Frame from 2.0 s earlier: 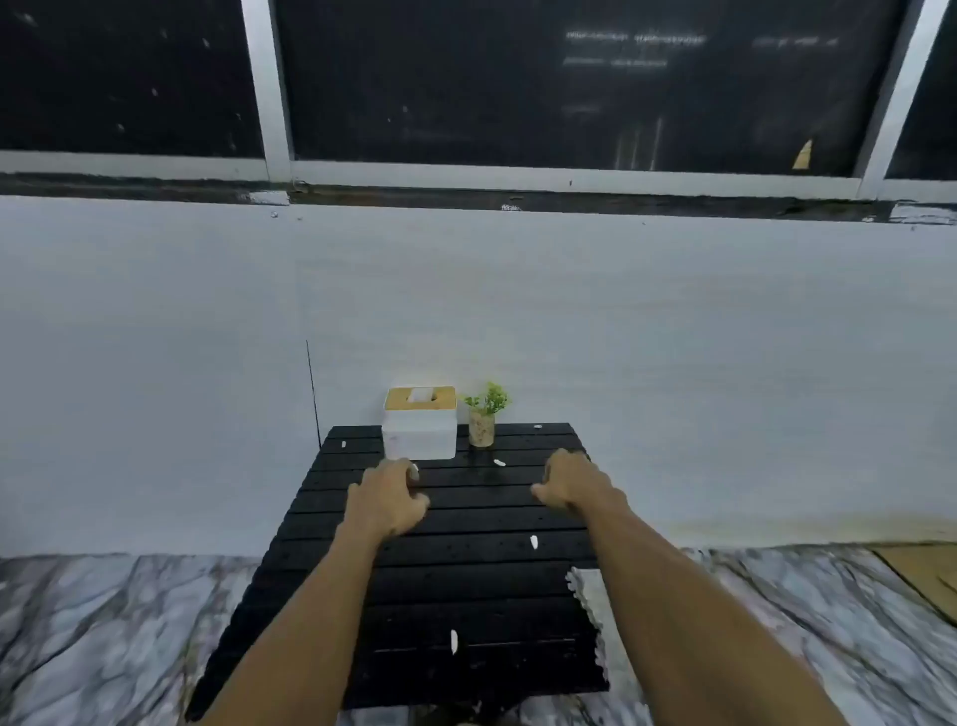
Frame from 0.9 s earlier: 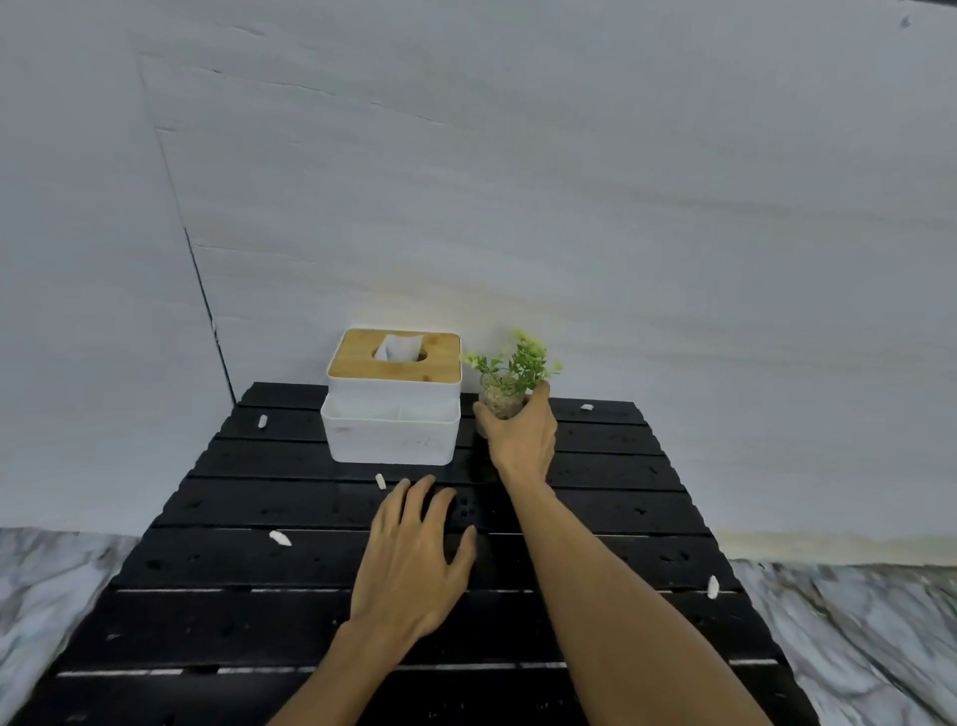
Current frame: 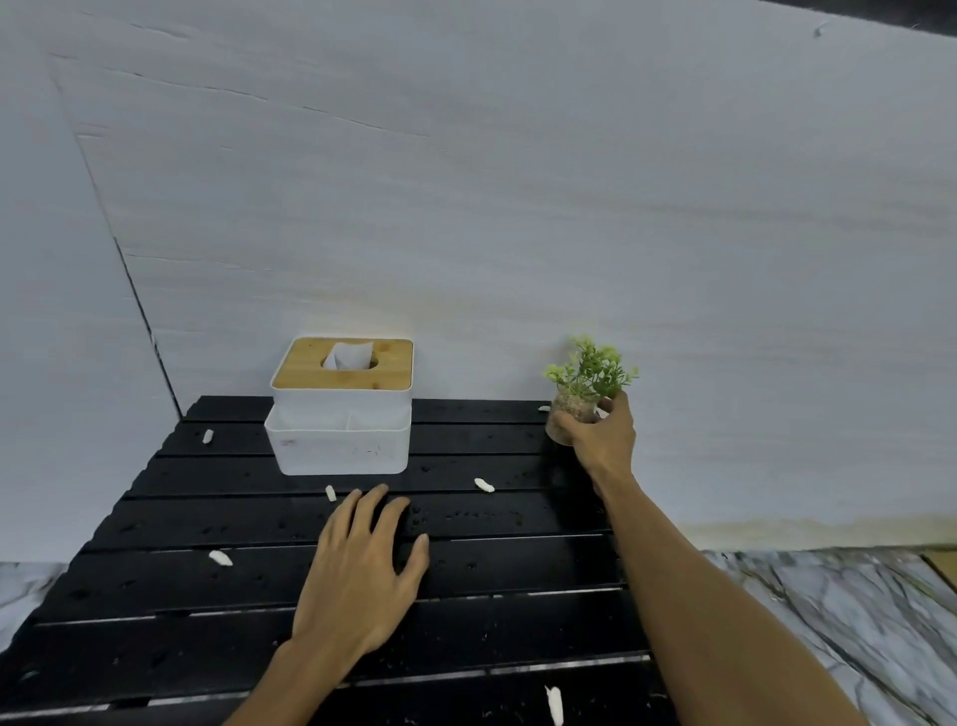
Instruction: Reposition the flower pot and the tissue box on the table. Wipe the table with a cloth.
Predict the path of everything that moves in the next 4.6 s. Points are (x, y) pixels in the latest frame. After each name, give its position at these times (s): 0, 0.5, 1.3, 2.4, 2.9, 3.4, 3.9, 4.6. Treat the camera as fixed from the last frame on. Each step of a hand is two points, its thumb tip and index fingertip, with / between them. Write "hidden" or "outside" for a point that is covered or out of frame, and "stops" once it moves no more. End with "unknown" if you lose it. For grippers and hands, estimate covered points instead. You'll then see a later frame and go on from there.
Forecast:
white tissue box with wooden lid: (341, 406) (341, 406) (341, 403) (462, 384) (464, 404) stops
left hand: (422, 542)/(406, 504) (422, 543)/(405, 502) (329, 475)/(290, 380) (448, 446)/(417, 365) (453, 453)/(421, 382) (447, 456)/(413, 372) (421, 622)/(392, 509) outside
right hand: (557, 419)/(591, 400) (553, 428)/(598, 401) (334, 467)/(395, 369) (455, 449)/(508, 358) (467, 462)/(508, 376) (466, 467)/(512, 375) (498, 599)/(548, 488) outside

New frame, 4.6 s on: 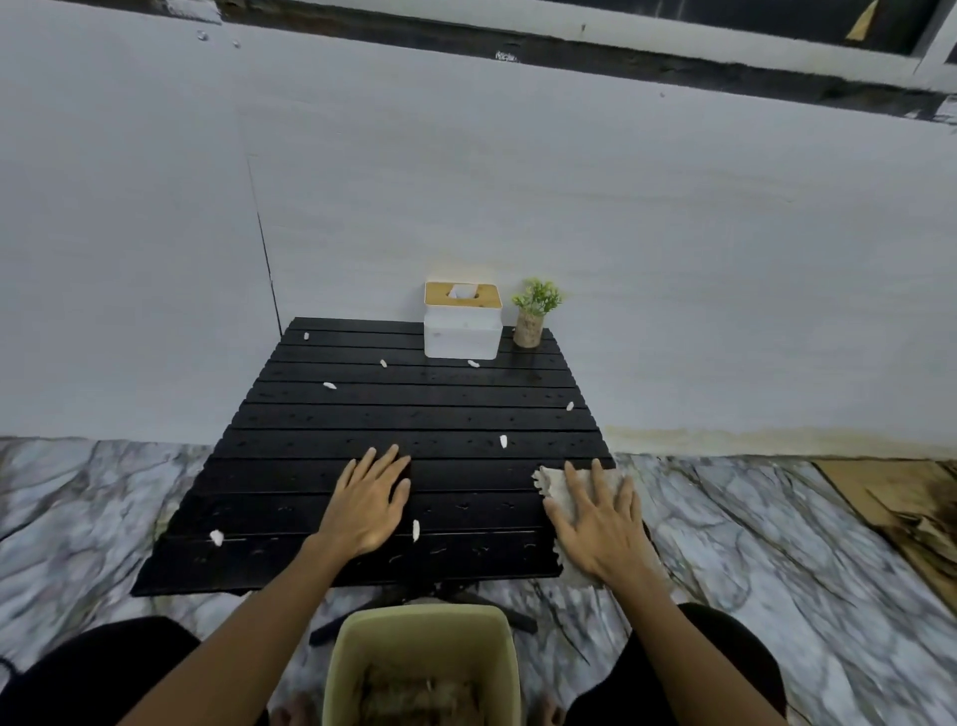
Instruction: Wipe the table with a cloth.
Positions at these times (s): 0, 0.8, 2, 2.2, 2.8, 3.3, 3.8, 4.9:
light grey cloth: (583, 516) (585, 491) (521, 467) (564, 474) (552, 471) (579, 429) (530, 423) (542, 379)
left hand: (406, 481)/(404, 455) (391, 465)/(394, 442) (403, 442)/(401, 422) (413, 428)/(411, 410) (413, 426)/(413, 408) (413, 424)/(413, 406) (413, 424)/(414, 404) (419, 409)/(419, 393)
right hand: (551, 503)/(572, 466) (564, 463)/(588, 442) (495, 443)/(501, 417) (537, 447)/(560, 427) (529, 446)/(541, 418) (568, 401)/(590, 393) (510, 400)/(524, 379) (519, 357)/(533, 346)

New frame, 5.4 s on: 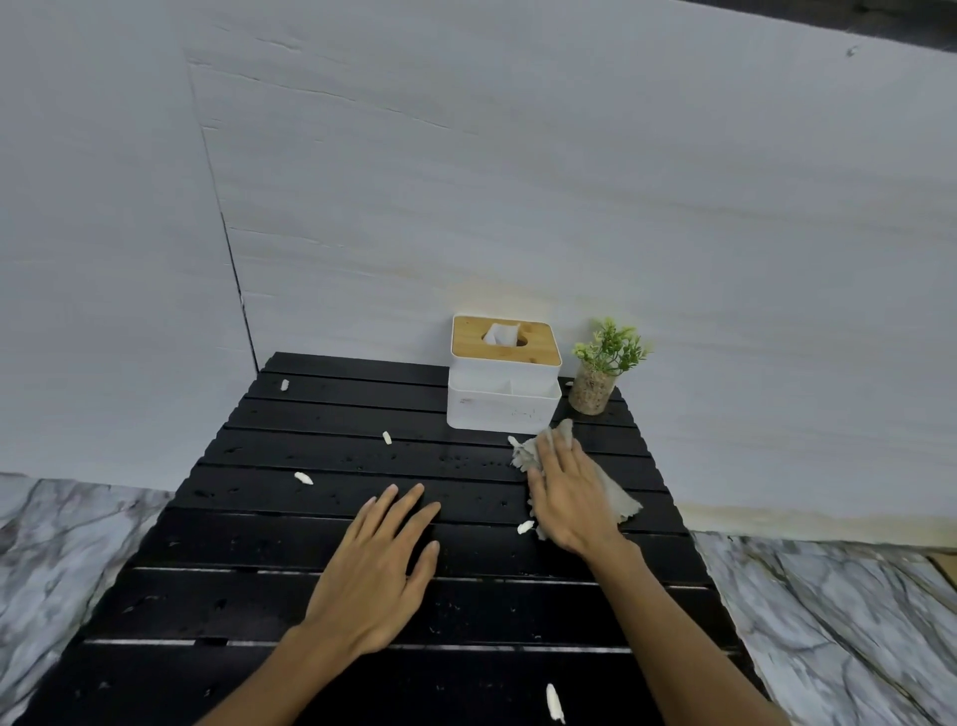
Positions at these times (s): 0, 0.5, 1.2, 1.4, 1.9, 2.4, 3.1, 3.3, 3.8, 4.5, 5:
small potted green plant: (598, 377) (598, 377) (598, 377) (598, 377) (598, 377) (598, 377) (598, 377) (598, 377) (598, 377) (601, 371) (632, 361)
light grey cloth: (570, 479) (550, 498) (462, 493) (496, 498) (438, 495) (461, 546) (607, 516) (608, 500) (630, 509) stops
small white scrap: (513, 442) (461, 443) (391, 478) (389, 485) (375, 505) (372, 538) stops
left hand: (436, 546)/(438, 501) (433, 547)/(436, 497) (379, 535)/(375, 479) (376, 534)/(372, 477) (347, 528)/(353, 474) (354, 524)/(371, 486) (479, 501)/(472, 480) (509, 488)/(506, 467) (601, 445)/(587, 410) (618, 389)/(589, 366) (649, 388)/(617, 351)
right hand: (535, 468)/(545, 434) (527, 488)/(520, 450) (434, 500)/(412, 469) (470, 491)/(466, 454) (395, 512)/(385, 478) (423, 540)/(428, 487) (571, 487)/(585, 452) (582, 467)/(590, 439) (601, 480)/(596, 450) (593, 472)/(585, 461) (603, 475)/(595, 440)

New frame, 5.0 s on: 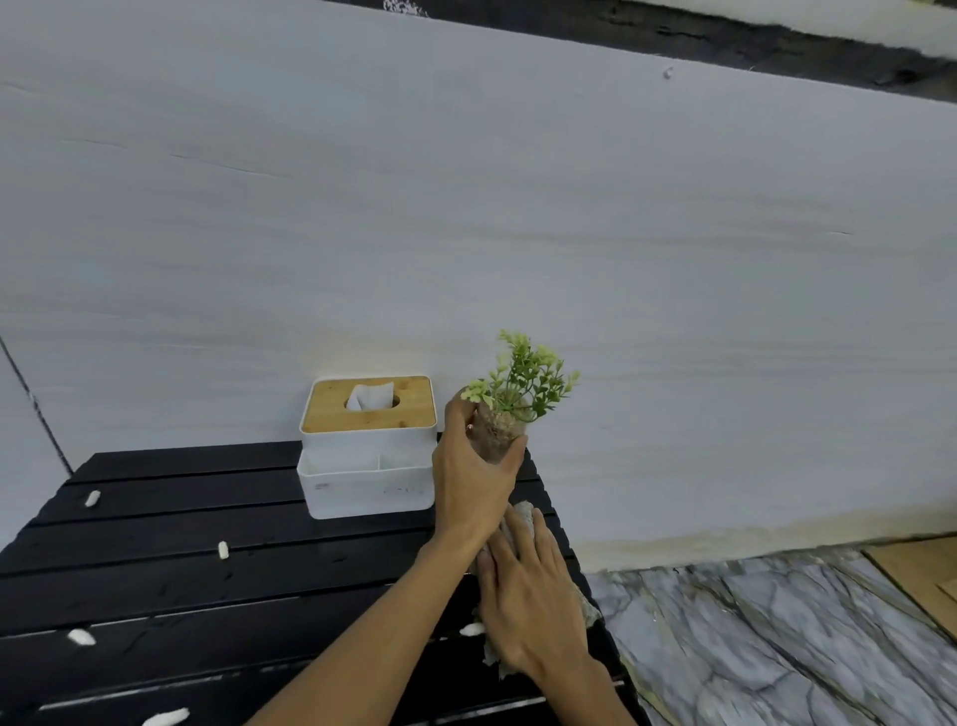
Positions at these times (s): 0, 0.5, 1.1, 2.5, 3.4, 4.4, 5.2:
small potted green plant: (504, 413) (449, 417) (439, 370) (400, 369) (443, 364) (438, 375) (498, 403)
light grey cloth: (526, 588) (526, 526) (523, 476) (479, 460) (493, 480) (498, 499) (525, 538)
small white scrap: hidden hidden hidden hidden hidden (465, 514) (476, 549)
left hand: (527, 443)/(486, 405) (468, 462)/(425, 392) (462, 424)/(405, 340) (423, 419)/(363, 339) (464, 420)/(400, 323) (459, 432)/(393, 333) (519, 430)/(479, 396)
right hand: (488, 557)/(486, 508) (502, 498)/(518, 468) (513, 463)/(523, 439) (476, 456)/(459, 428) (444, 452)/(442, 441) (453, 479)/(442, 471) (493, 510)/(489, 489)

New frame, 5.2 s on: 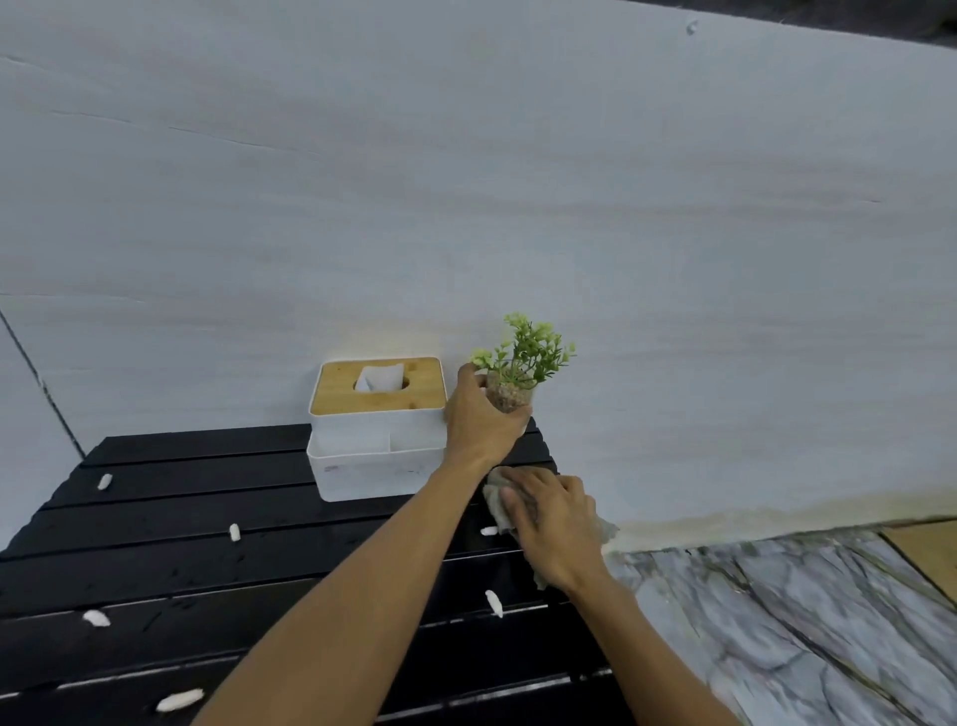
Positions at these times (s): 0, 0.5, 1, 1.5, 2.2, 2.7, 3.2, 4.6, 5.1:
small potted green plant: (510, 383) (510, 403) stops
white tissue box with wooden lid: (380, 427) (380, 427) (380, 427) (380, 427) (378, 426) (361, 390) (336, 324) (313, 310) (287, 317)
light grey cloth: (538, 519) (549, 527) (551, 524) (541, 516) (539, 514) (524, 517) (504, 511) (417, 461) (302, 529)
left hand: (532, 411)/(490, 376) (529, 425)/(498, 404) (526, 424)/(474, 395) (435, 488)/(377, 415) (383, 490)/(345, 411) (373, 468)/(319, 385) (343, 431)/(262, 317) (316, 401)/(246, 306) (298, 414)/(220, 315)
right hand: (506, 491)/(501, 470) (506, 497)/(502, 477) (508, 499)/(502, 479) (507, 494)/(500, 479) (509, 494)/(504, 475) (486, 494)/(485, 469) (475, 490)/(468, 466) (388, 440)/(393, 432) (290, 505)/(260, 507)

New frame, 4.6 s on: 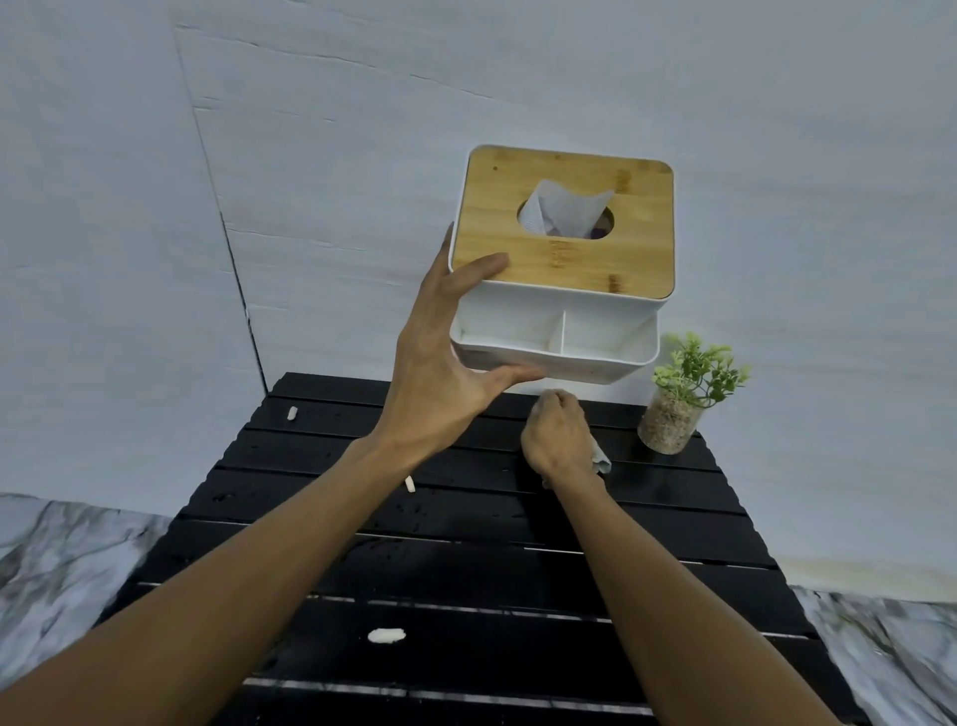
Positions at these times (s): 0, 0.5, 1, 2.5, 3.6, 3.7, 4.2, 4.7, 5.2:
white tissue box with wooden lid: (561, 277) (540, 281) (543, 287) (549, 406) stops
light grey cloth: (568, 445) (471, 493) (510, 464) (542, 602) (504, 536) (453, 544) (507, 571) (478, 583) (403, 525)
left hand: (544, 372)/(495, 264) (532, 383)/(476, 271) (532, 390)/(476, 276) (554, 476)/(520, 387) (294, 472)/(284, 423) (248, 511)/(247, 465) (201, 594)/(221, 529) (210, 585)/(226, 522) (218, 574)/(239, 513)
right hand: (543, 418)/(544, 411) (462, 468)/(433, 464) (503, 463)/(487, 437) (529, 590)/(495, 550) (492, 526)/(491, 495) (441, 542)/(434, 507) (485, 550)/(491, 499) (447, 574)/(455, 514) (387, 501)/(372, 493)

